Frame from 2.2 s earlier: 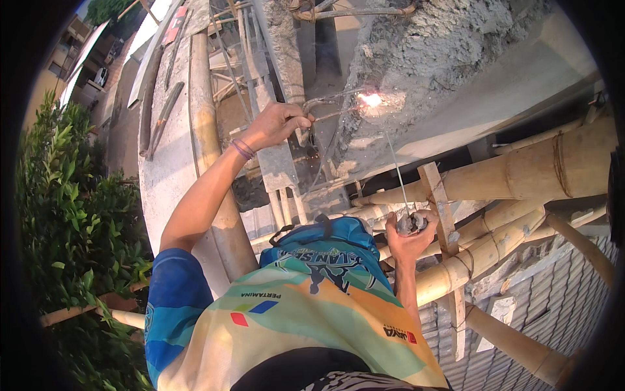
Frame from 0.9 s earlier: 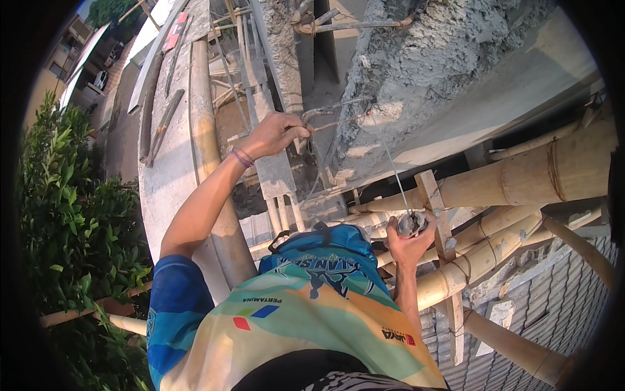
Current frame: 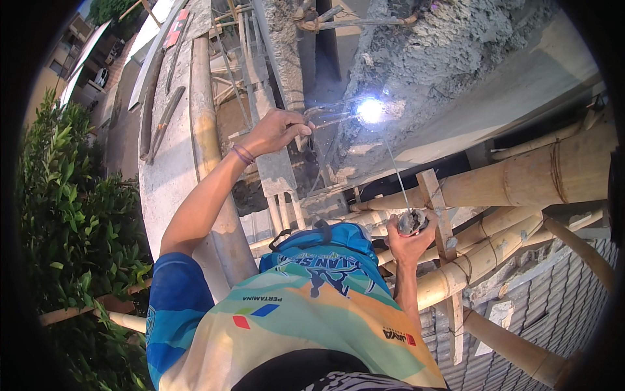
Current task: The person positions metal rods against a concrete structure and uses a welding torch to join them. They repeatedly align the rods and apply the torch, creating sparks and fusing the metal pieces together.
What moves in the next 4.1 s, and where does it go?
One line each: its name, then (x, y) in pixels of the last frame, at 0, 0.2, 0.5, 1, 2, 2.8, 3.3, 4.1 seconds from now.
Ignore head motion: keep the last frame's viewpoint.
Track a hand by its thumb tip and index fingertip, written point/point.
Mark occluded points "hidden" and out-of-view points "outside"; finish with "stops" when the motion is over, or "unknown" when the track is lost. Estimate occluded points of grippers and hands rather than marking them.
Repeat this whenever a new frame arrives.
welding electrode holder with rod: (411, 222) (411, 221) (411, 220) (417, 232) (414, 219) (413, 216) (412, 215) (433, 213)
right hand: (396, 217)/(417, 213) (396, 216)/(416, 212) (396, 215)/(417, 211) (399, 219)/(421, 219) (394, 216)/(417, 212) (396, 211)/(417, 207) (396, 210)/(418, 205) (414, 212)/(438, 205)

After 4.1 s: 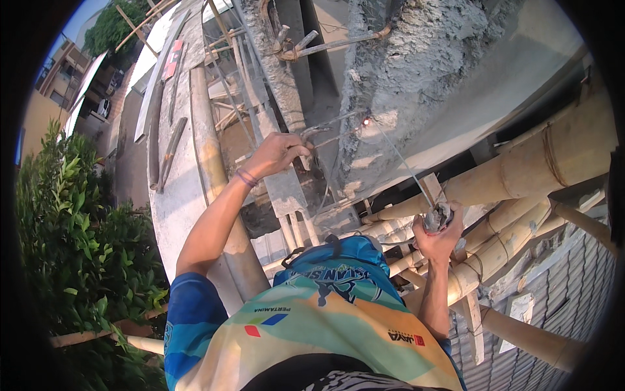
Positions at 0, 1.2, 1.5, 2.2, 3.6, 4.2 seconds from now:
welding electrode holder with rod: (436, 217) (428, 207) (428, 205) (428, 203) (426, 198) (426, 197)
right hand: (417, 218)/(440, 208) (414, 210)/(435, 198) (414, 208)/(435, 197) (411, 209)/(432, 198) (410, 206)/(432, 193) (410, 203)/(431, 191)

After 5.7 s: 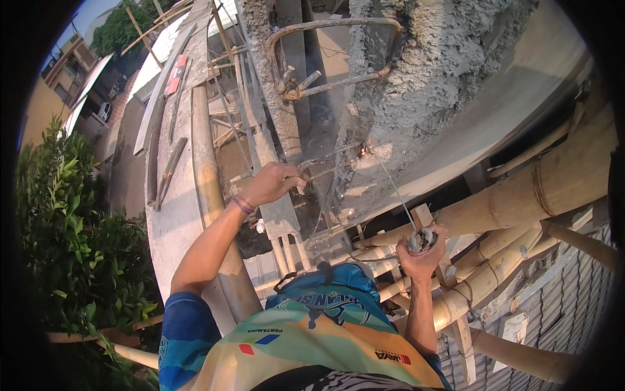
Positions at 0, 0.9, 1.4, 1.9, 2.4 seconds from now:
welding electrode holder with rod: (421, 239) (415, 229) (414, 225) stops
right hand: (400, 239)/(425, 230) (399, 233)/(421, 223) (396, 232)/(420, 220) stops

